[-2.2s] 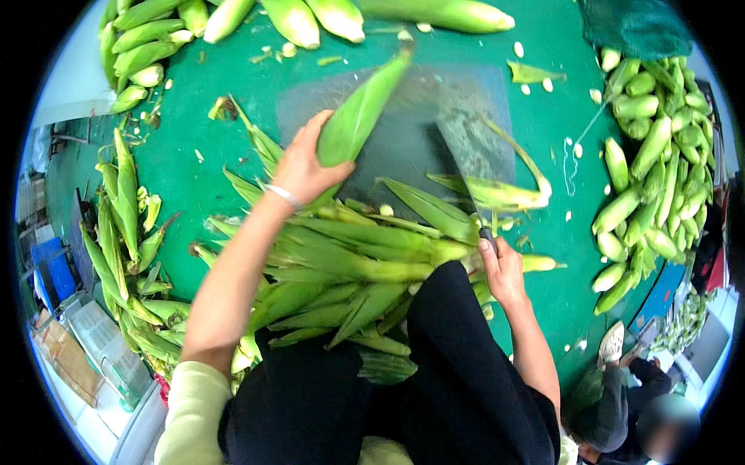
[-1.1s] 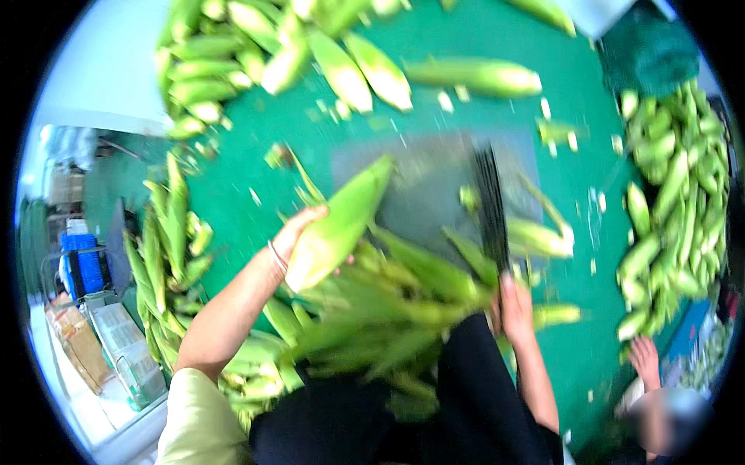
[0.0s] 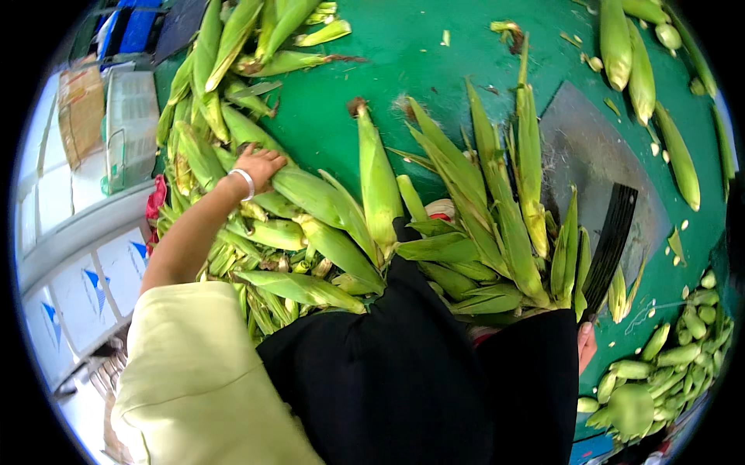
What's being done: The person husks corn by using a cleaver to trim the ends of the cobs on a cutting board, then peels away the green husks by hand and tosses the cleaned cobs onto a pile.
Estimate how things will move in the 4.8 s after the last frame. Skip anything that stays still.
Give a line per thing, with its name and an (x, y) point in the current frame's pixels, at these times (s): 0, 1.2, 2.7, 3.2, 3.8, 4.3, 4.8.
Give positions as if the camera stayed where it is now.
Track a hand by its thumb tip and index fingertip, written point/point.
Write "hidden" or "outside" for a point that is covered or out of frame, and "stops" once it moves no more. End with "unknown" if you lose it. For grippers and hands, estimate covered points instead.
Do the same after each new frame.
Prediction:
black cleaver: (609, 246) (701, 342) (634, 293) (618, 236) (623, 222) (599, 232) (607, 247)
green corn cob: (317, 200) (588, 176) (591, 136) (579, 194) (558, 188) hidden hidden
left hand: (268, 188)/(282, 159) (554, 161)/(523, 130) (576, 177)/(598, 136) (535, 190)/(578, 166) (553, 179)/(538, 186) unknown
right hand: (592, 323)/(574, 337) (656, 363)/(635, 338) (595, 349)/(574, 355) (593, 291)/(570, 301) (598, 270)/(575, 285) (573, 284)/(555, 293) (576, 296)/(557, 299)

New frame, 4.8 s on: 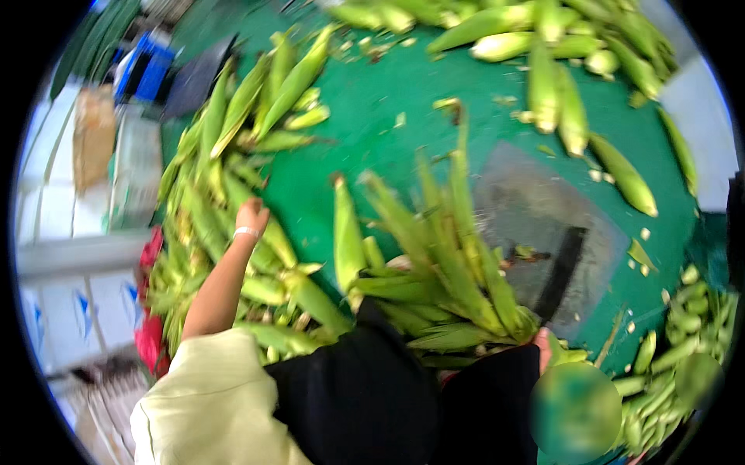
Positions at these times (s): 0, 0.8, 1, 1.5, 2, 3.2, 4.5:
black cleaver: (561, 277) (584, 292) (615, 284) (562, 248) (671, 316) (598, 330) (557, 242)
green corn cob: (263, 223) (327, 190) (451, 192) (516, 219) (493, 235) (464, 210) (500, 190)
left hand: (265, 209)/(259, 202) (292, 177)/(314, 195) (440, 176)/(437, 188) (477, 205)/(496, 183) (443, 232)/(431, 206) (437, 144)/(480, 145) (446, 148)/(443, 123)
right hand: (539, 329)/(522, 337) (559, 354)/(543, 366) (559, 358)/(548, 361) (540, 309)/(533, 325) (623, 365)/(597, 351) (566, 384)/(546, 395) (538, 294)/(517, 310)

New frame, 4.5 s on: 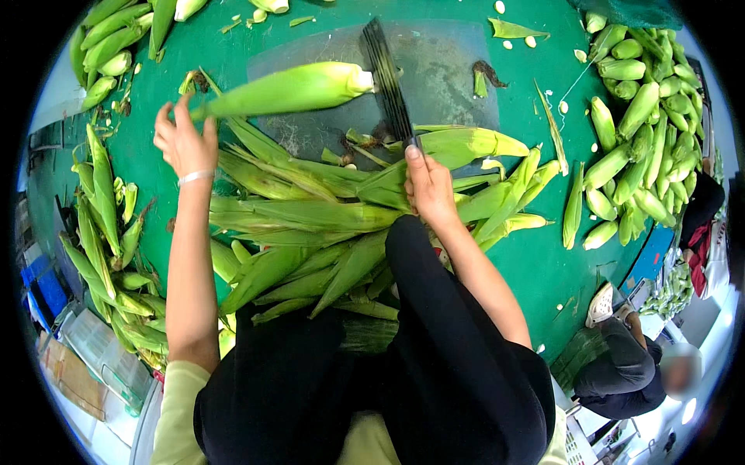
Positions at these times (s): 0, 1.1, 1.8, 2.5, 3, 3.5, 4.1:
black cleaver: (389, 84) (379, 97) (368, 135) (339, 125) (387, 107) (360, 135) (388, 118)
green corn cob: (291, 91) (305, 140) (286, 170) (271, 188) (132, 32) hidden hidden
left hand: (208, 111)/(186, 99) (284, 144)/(294, 124) (259, 142)/(307, 154) (241, 168)/(285, 177) (89, 47)/(138, 22) (149, 254)/(158, 254) (205, 229)/(209, 239)
right hand: (410, 150)/(408, 179) (402, 161)/(415, 178) (388, 168)/(403, 182) (374, 169)/(392, 183) (411, 175)/(413, 198) (405, 199)/(411, 211) (431, 196)/(436, 214)

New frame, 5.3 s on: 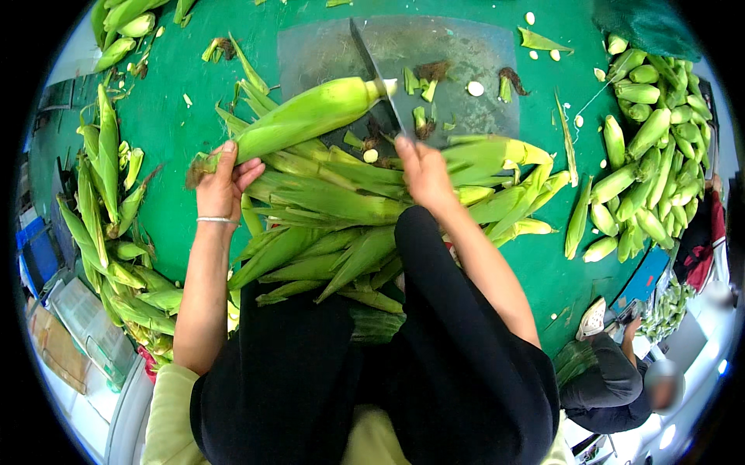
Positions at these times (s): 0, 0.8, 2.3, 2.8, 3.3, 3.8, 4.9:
black cleaver: (377, 79) (438, 90) (421, 94) (403, 112) (421, 111) (431, 104) (458, 84)
green corn cob: (303, 119) (363, 91) hidden hidden hidden hidden hidden
green corn cob: hidden hidden hidden hidden (190, 298) (99, 219) (279, 107)
left hand: (229, 145)/(236, 145) (335, 125)/(347, 74) unknown
right hand: (402, 143)/(410, 158) (455, 177)/(454, 192) (442, 169)/(445, 189) (440, 187)/(443, 199) (470, 187)/(475, 217) (457, 206)/(453, 207) (464, 147)/(457, 176)

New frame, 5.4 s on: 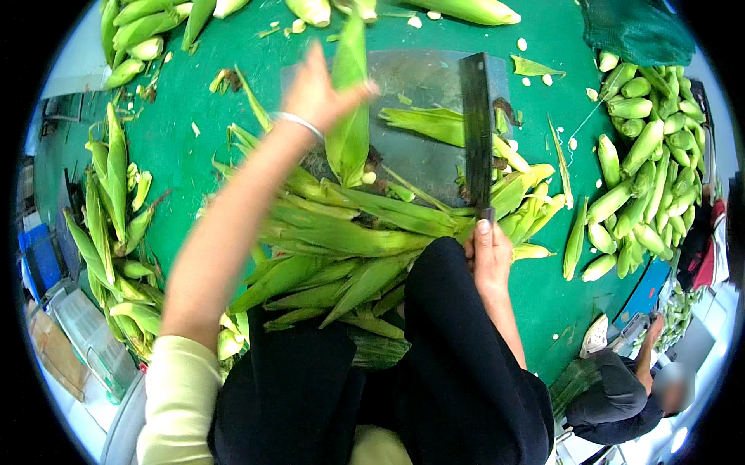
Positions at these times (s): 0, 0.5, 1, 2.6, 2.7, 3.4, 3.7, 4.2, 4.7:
black cleaver: (477, 130) (405, 121) (414, 113) (394, 141) (388, 143) (412, 115) (446, 89) (487, 133) (450, 135)
green corn cob: (348, 105) (347, 147) (328, 169) hidden hidden hidden hidden hidden hidden
green corn cob: hidden hidden hidden (143, 302) (144, 301) (326, 155) (326, 147) (290, 169) (334, 99)
left hand: (361, 95)/(318, 52) (315, 191)/(333, 131) (310, 179)/(327, 163) (180, 301)/(171, 310) (179, 301)/(170, 309) (268, 204)/(265, 160) (258, 202)/(257, 160) (244, 220)/(241, 201) (363, 137)/(322, 90)
right hand: (483, 220)/(475, 240) (431, 188)/(433, 208) (434, 173)/(429, 205) (461, 233)/(467, 243) (460, 234)/(465, 239) (436, 188)/(441, 214) (447, 168)/(440, 188) (482, 200)/(478, 223) (468, 221)/(465, 239)

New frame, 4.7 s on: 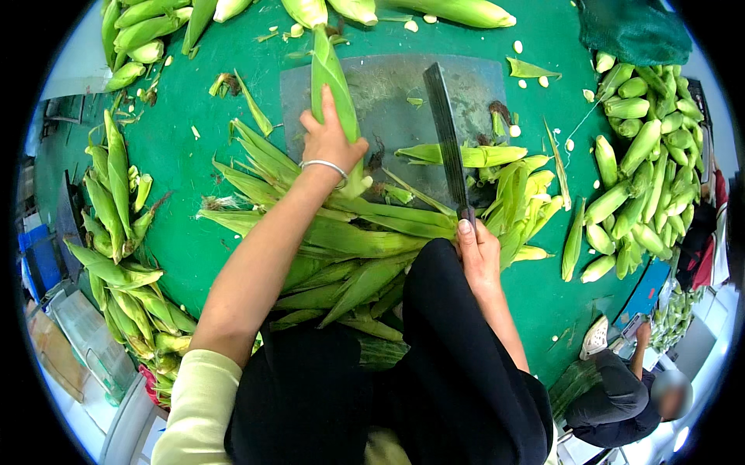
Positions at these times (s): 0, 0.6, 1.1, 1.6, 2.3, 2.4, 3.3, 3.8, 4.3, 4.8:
black cleaver: (447, 137) (449, 105) (420, 165) (402, 120) (414, 106) (407, 99) (459, 118) (388, 111) (418, 134) (390, 163)
green corn cob: (333, 102) (351, 146) (325, 178) (315, 175) (346, 184) (334, 165) (294, 129) (305, 152) hidden hidden
left hand: (362, 140)/(322, 93) (310, 192)/(327, 133) (299, 151)/(334, 165) (287, 162)/(336, 173) (324, 176)/(356, 169) (335, 180)/(353, 162) (238, 135)/(238, 131) (255, 162)/(259, 159) unknown
right hand: (465, 222)/(463, 240) (447, 175)/(441, 195) (419, 212)/(431, 213) (429, 194)/(443, 209) (397, 217)/(422, 206) (383, 230)/(412, 198) (450, 219)/(468, 212) (402, 170)/(411, 188) (435, 211)/(439, 224) (425, 236)/(435, 247)

